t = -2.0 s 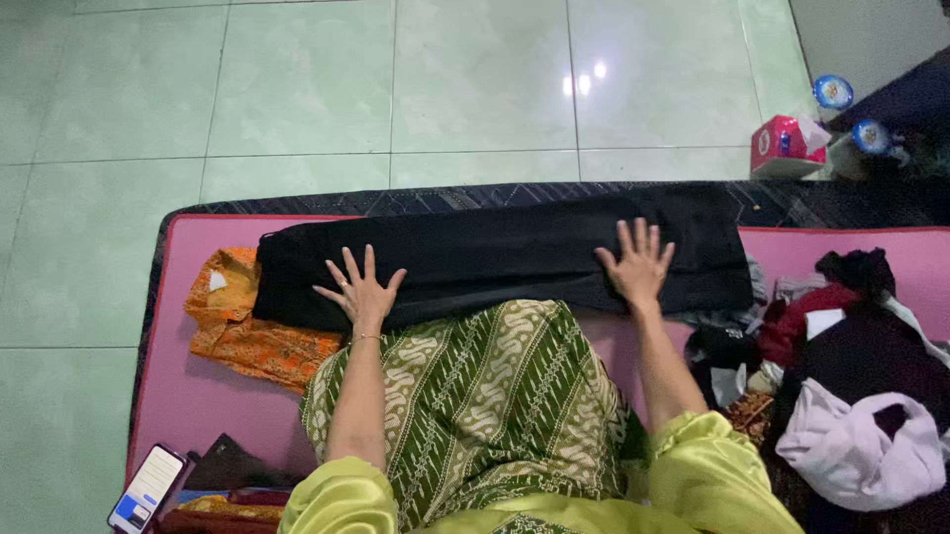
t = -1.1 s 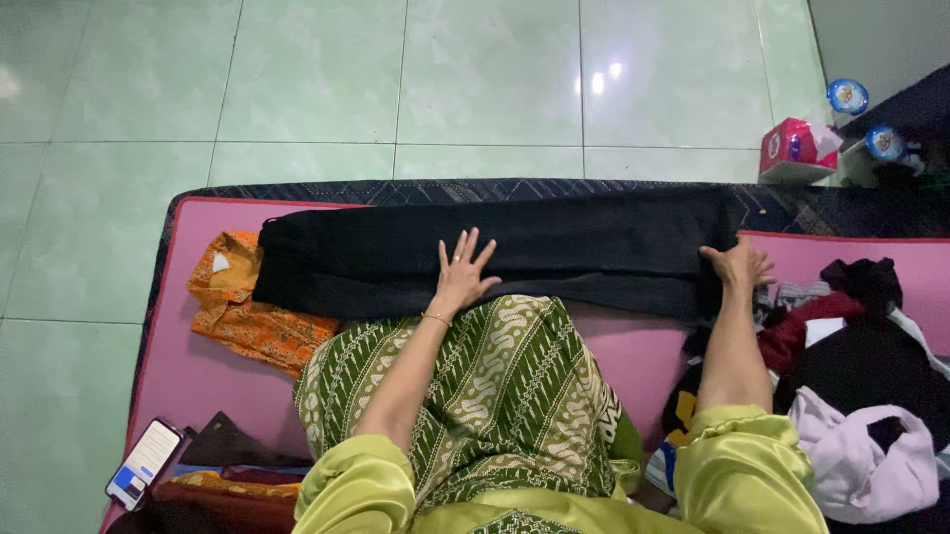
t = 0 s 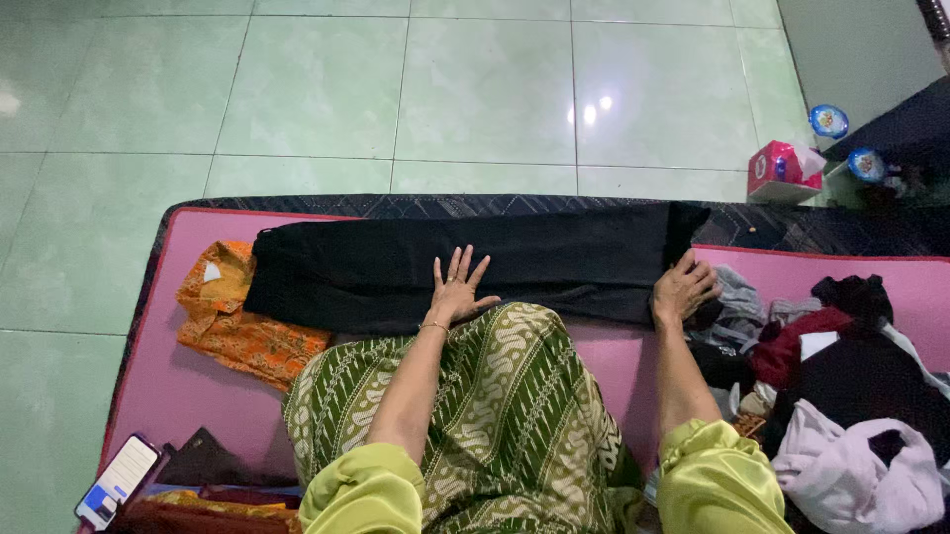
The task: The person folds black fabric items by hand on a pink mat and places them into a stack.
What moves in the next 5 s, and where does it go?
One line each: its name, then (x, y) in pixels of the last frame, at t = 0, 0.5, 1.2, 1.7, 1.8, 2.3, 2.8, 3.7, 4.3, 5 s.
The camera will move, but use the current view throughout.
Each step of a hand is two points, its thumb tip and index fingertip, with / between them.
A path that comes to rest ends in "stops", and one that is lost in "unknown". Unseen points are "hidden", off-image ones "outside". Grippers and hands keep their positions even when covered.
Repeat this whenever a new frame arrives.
black trousers: (482, 264) (477, 266) (478, 261) (464, 271) (453, 270) (404, 275) (398, 281) (453, 280) (438, 267) (440, 265)
left hand: (499, 301)/(487, 256) (494, 314)/(488, 257) (498, 304)/(485, 257) (418, 444)/(425, 380) outside/(390, 474) (257, 438)/(258, 398) (365, 307)/(331, 299) (396, 294)/(370, 286) (347, 271)/(326, 259) (447, 330)/(425, 260)
right hand: (677, 257)/(696, 243) (680, 251)/(698, 235) (676, 244)/(699, 231) (631, 207)/(649, 204) (600, 195)/(617, 188) (354, 226)/(370, 203) (485, 258)/(494, 244) (554, 251)/(573, 248) (487, 279)/(505, 240) (536, 266)/(560, 262)

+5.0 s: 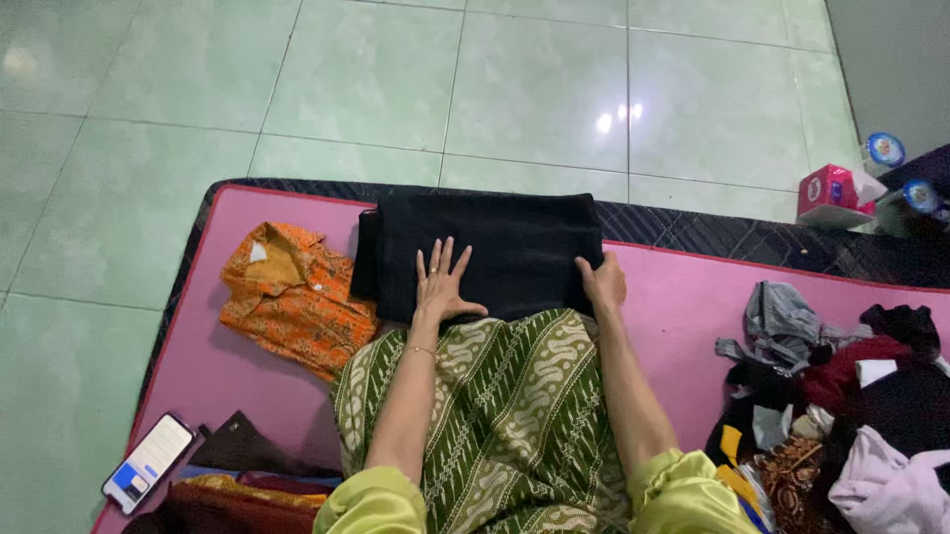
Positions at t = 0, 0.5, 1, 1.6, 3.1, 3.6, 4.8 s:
black trousers: (482, 252) (465, 253) (421, 254) (405, 253) (410, 259) (508, 271) (552, 384)
left hand: (486, 316)/(469, 246) (514, 323)/(510, 269) (428, 305)/(422, 293) (362, 509)/(338, 507) (410, 364)/(416, 358) (413, 298)/(469, 278) (498, 353)/(500, 364)
right hand: (577, 260)/(600, 258) (551, 231)/(553, 210) (408, 239)/(418, 206) (456, 260)/(451, 254) (441, 237)/(441, 223) (531, 280)/(504, 260) (602, 383)/(608, 375)

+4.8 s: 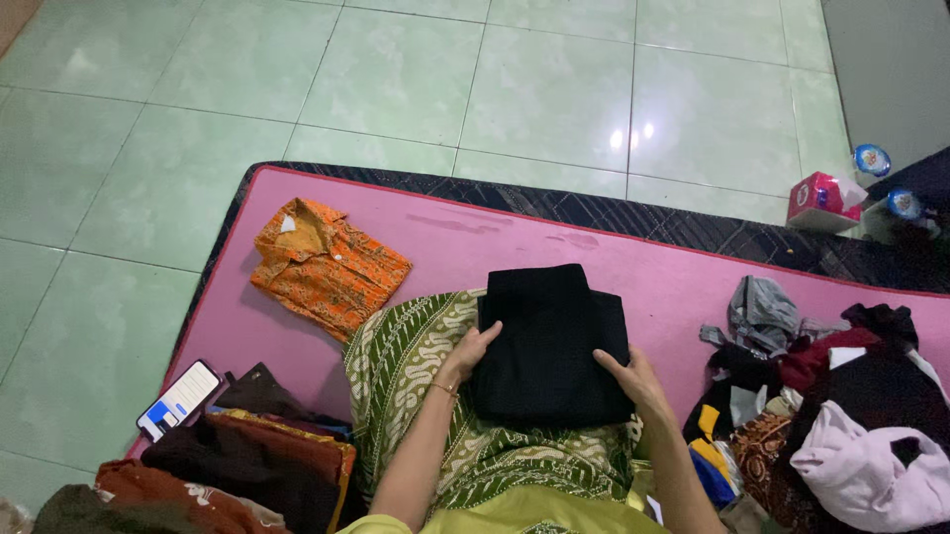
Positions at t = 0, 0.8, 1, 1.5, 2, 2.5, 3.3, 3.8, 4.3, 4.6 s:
black trousers: (549, 350) (452, 285) (389, 251) (319, 260) (324, 257) (342, 269) stops
left hand: (500, 323)/(502, 337) (400, 270)/(381, 258) (346, 255)/(353, 271) (303, 275)/(256, 279) (339, 277)/(300, 270) (435, 278)/(426, 262) (478, 306)/(474, 299) (475, 304)/(470, 297) (539, 292)/(534, 284) (636, 307)/(639, 298)
right hand: (597, 354)/(605, 350) (498, 268)/(504, 252) (435, 231)/(435, 202) (373, 238)/(369, 209) (396, 274)/(389, 248) (509, 282)/(515, 267) (559, 293)/(570, 281) (561, 291)/(571, 281) (636, 320)/(645, 310) (765, 355)/(780, 350)

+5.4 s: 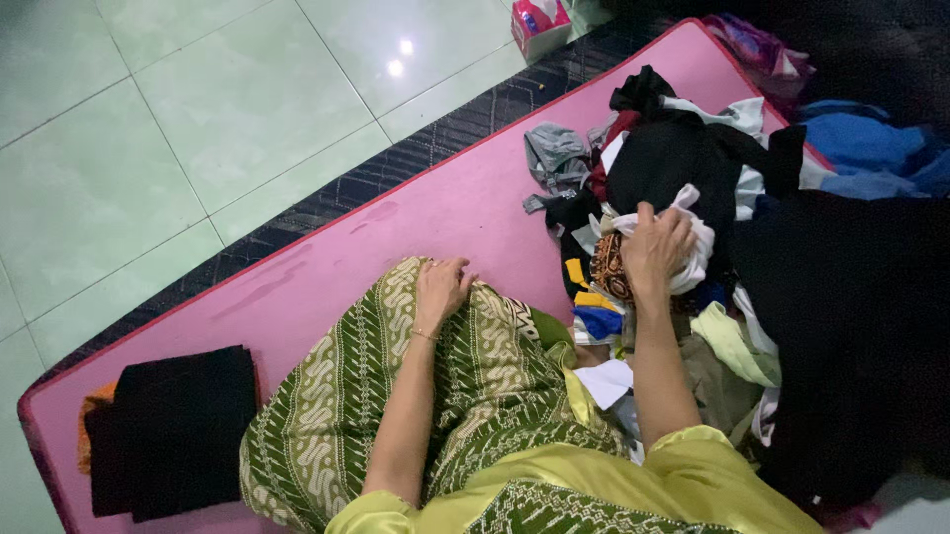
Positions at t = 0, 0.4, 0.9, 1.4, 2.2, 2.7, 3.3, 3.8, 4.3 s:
pale lavender garment: (671, 245) (620, 277) (582, 271) stops
loose black garment: (849, 326) (849, 326) (891, 336) (722, 315) (343, 344) (326, 327) (322, 326) (304, 369) (297, 341)
left hand: (477, 272)/(467, 263) (475, 274)/(465, 264) (474, 271)/(464, 260) (494, 278)/(477, 250) (335, 313)/(315, 289) (425, 350)/(368, 313) (357, 351)/(348, 335) (330, 360)/(338, 339) (301, 391)/(297, 369)
right hand: (635, 235)/(643, 209) (598, 260)/(601, 237) (782, 263)/(816, 244) (615, 211)/(628, 190) (449, 249)/(446, 224) (494, 267)/(500, 245) (470, 262)/(477, 226) (376, 309)/(343, 291) (439, 204)/(428, 194)

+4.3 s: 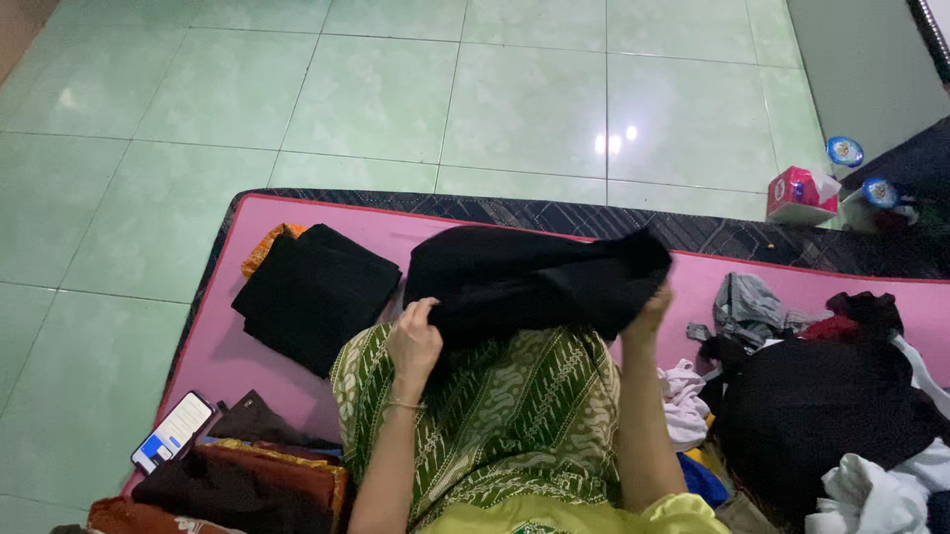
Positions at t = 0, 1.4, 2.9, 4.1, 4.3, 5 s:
loose black garment: (527, 285) (511, 314) (455, 291) (487, 316) (454, 289) (505, 320)
left hand: (427, 324)/(436, 305) (491, 321)/(487, 317) (332, 287)/(362, 278) (426, 287)/(441, 282) (344, 270)/(361, 255) (422, 309)/(451, 307)
right hand: (643, 266)/(639, 253) (538, 314)/(542, 297) (540, 253)/(531, 228) (487, 317)/(495, 292) (502, 283)/(504, 273) (567, 285)/(563, 287)

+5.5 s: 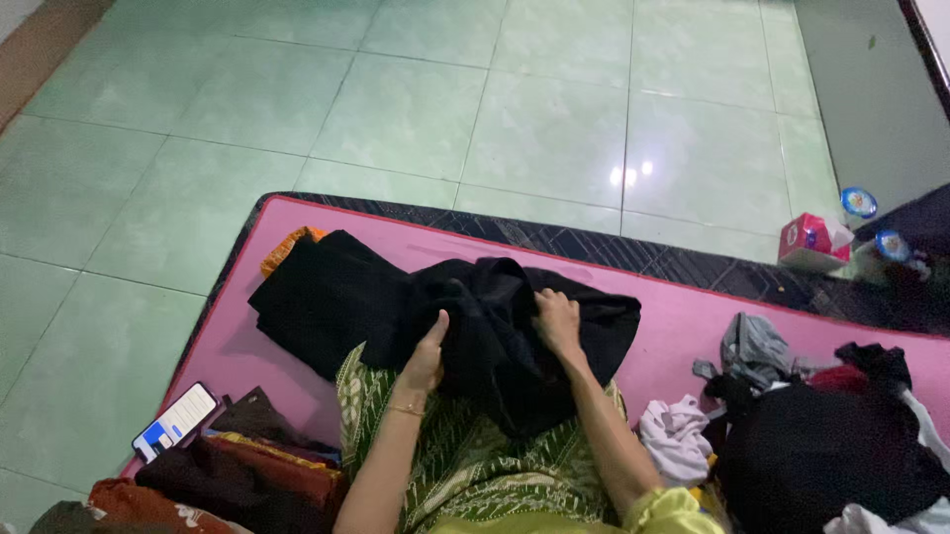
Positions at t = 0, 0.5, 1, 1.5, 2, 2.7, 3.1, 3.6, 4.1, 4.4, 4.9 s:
loose black garment: (512, 334) (518, 315) (535, 303) (547, 299) (551, 300) (452, 296) (491, 303) (494, 386) (492, 379) (493, 382) (503, 385)
left hand: (440, 316)/(470, 318) (369, 314)/(357, 296) (509, 350)/(507, 310) (452, 337)/(450, 293) (500, 317)/(460, 276) (359, 266)/(340, 263) (349, 283)/(347, 294) (344, 360)/(373, 342) (449, 297)/(423, 275) (436, 288)/(430, 285) (413, 292)/(432, 285)
right hand: (536, 320)/(536, 301) (639, 259)/(660, 238) (494, 347)/(501, 309) (628, 298)/(631, 290) (580, 317)/(601, 299) (543, 280)/(542, 256) (623, 257)/(617, 253) (654, 405)/(624, 347) (503, 262)/(518, 241) (504, 285)/(509, 275) (490, 312)/(482, 315)

